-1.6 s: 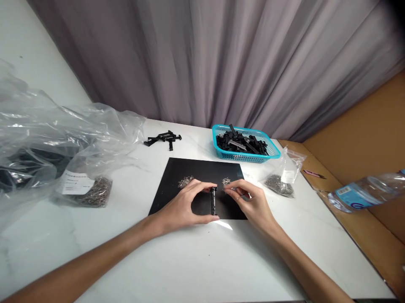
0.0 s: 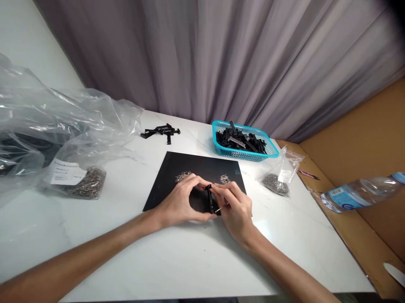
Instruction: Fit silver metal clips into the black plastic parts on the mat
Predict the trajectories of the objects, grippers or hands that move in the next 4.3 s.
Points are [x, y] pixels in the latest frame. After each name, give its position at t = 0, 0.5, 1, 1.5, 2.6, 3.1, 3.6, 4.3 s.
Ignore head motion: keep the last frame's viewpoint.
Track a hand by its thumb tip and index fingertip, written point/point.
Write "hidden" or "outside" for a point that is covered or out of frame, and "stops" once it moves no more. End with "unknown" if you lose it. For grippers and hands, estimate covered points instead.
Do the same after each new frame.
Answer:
black plastic part: [210, 200] [210, 201] [210, 203] [211, 201] [210, 204] [210, 196] [249, 149] hidden
thin flat metal tool: [220, 210] [223, 211] [232, 198] [240, 187] [222, 192] [238, 178] hidden hidden
left hand: [212, 214]/[210, 188] [212, 216]/[210, 189] [211, 217]/[212, 194] [212, 217]/[212, 190] [211, 220]/[212, 193] [215, 215]/[212, 182] [193, 174]/[195, 164] [168, 137]/[165, 124]
right hand: [218, 191]/[211, 190] [216, 191]/[209, 190] [214, 189]/[217, 191] [244, 172]/[225, 184] [220, 191]/[215, 192] [233, 178]/[225, 185] [243, 148]/[241, 151] [247, 162]/[242, 167]

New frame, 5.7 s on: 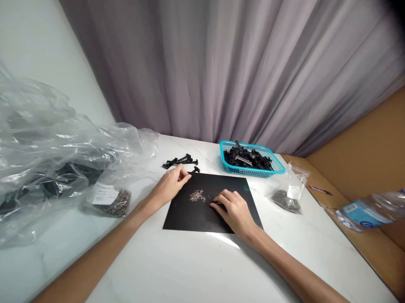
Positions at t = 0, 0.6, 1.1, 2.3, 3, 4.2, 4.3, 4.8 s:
black plastic part: [192, 172] [206, 181] [210, 190] [214, 186] [217, 189] [220, 202] [220, 203] [220, 206]
left hand: [191, 175]/[187, 177] [210, 186]/[210, 175] [218, 204]/[214, 181] [224, 200]/[215, 175] [225, 202]/[220, 179] [215, 206]/[230, 190] [216, 206]/[230, 191] [218, 210]/[230, 195]
right hand: [213, 202]/[215, 201] [218, 209]/[218, 205] [224, 200]/[222, 204] [227, 194]/[223, 193] [230, 200]/[226, 198] [226, 212]/[222, 214] [226, 213]/[223, 216] [221, 217]/[225, 219]

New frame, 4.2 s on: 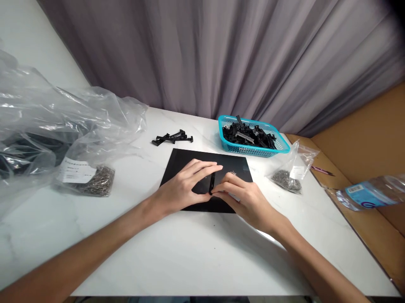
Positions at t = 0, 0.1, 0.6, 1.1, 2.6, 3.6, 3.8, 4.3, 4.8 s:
black plastic part: [212, 183] [212, 184] [211, 187] [210, 181] [205, 173] [196, 159] [195, 159] [202, 168] [215, 182]
left hand: [207, 187]/[223, 170] [208, 188]/[224, 171] [210, 191]/[224, 176] [212, 193]/[219, 167] [211, 187]/[208, 162] [205, 171]/[196, 148] [205, 172]/[196, 149] [209, 181]/[204, 159] [222, 198]/[218, 169]
right hand: [219, 193]/[214, 195] [218, 195]/[215, 197] [213, 198]/[217, 201] [228, 176]/[226, 175] [247, 171]/[239, 182] [243, 175]/[233, 169] [242, 169]/[238, 171] [240, 173]/[237, 170] [231, 176]/[231, 176]

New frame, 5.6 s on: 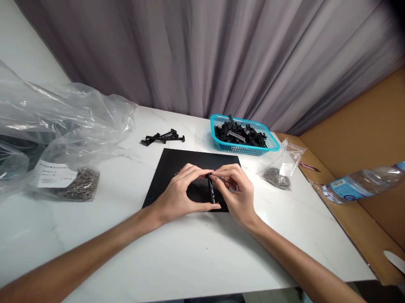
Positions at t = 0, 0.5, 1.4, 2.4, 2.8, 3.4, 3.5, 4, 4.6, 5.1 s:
thin flat metal tool: hidden hidden hidden hidden hidden [236, 175] [233, 178] [221, 178] [217, 179] [240, 177]
left hand: [219, 206]/[214, 174] [219, 207]/[214, 176] [218, 208]/[215, 175] [214, 204]/[212, 175] [211, 206]/[213, 181] [213, 208]/[215, 179] stops
right hand: [216, 177]/[214, 178] [218, 180]/[213, 179] [219, 178]/[217, 180] [218, 175]/[215, 173] [211, 180]/[216, 179] [240, 163]/[229, 175] [236, 168]/[227, 179] [226, 175]/[219, 178] [222, 179]/[214, 181] [248, 162]/[238, 177]

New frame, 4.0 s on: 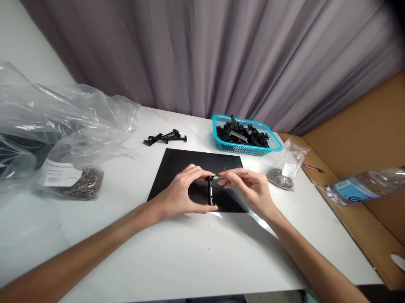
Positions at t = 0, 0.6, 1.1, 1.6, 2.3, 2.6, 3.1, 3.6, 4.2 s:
black plastic part: [210, 191] [208, 193] [211, 190] [222, 163] hidden hidden hidden hidden hidden
black plastic part: hidden hidden hidden hidden [174, 142] [185, 150] [196, 151] [199, 144] [186, 150]
black plastic part: hidden hidden hidden hidden hidden [174, 153] [190, 155] stops
thin flat metal tool: [223, 178] [220, 179] [242, 177] hidden hidden hidden hidden hidden hidden
left hand: [215, 208]/[215, 180] [212, 208]/[214, 181] [215, 209]/[216, 178] [205, 187]/[203, 151] [168, 151]/[170, 140] [169, 156]/[173, 147] [184, 162]/[186, 150] [186, 161]/[184, 149] [188, 154]/[191, 150]
right hand: [228, 175]/[221, 178] [224, 179]/[216, 181] [250, 162]/[241, 178] [222, 166]/[222, 168] [186, 142]/[183, 137] [194, 149]/[190, 147] [201, 152]/[196, 149] [205, 146]/[201, 142] [196, 149]/[197, 149]

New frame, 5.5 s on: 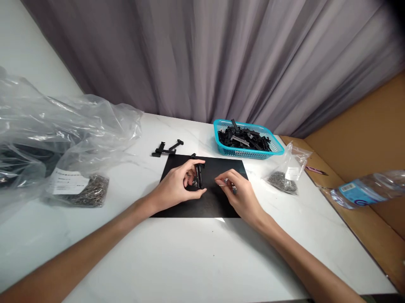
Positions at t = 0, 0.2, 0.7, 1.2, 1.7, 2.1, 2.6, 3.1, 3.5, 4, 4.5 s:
black plastic part: [199, 176] [202, 181] [202, 180] [205, 183] [206, 184] [208, 187] [208, 195] [207, 184] [206, 183] [204, 186] [202, 178]
left hand: [206, 190]/[205, 164] [205, 192]/[210, 168] [206, 192]/[210, 165] [206, 195]/[213, 163] [204, 191]/[212, 172] [205, 193]/[216, 175] [206, 197]/[219, 183] [210, 198]/[212, 172] [208, 197]/[209, 172] [203, 197]/[207, 174] [207, 192]/[203, 168]
right hand: [221, 181]/[216, 184] [221, 180]/[220, 184] [216, 188]/[213, 185] [214, 193]/[212, 195] [214, 193]/[212, 195] [215, 199]/[210, 202] [207, 205]/[212, 205] [232, 175]/[221, 181] [223, 190]/[222, 192] [216, 196]/[212, 200] [243, 170]/[232, 166]

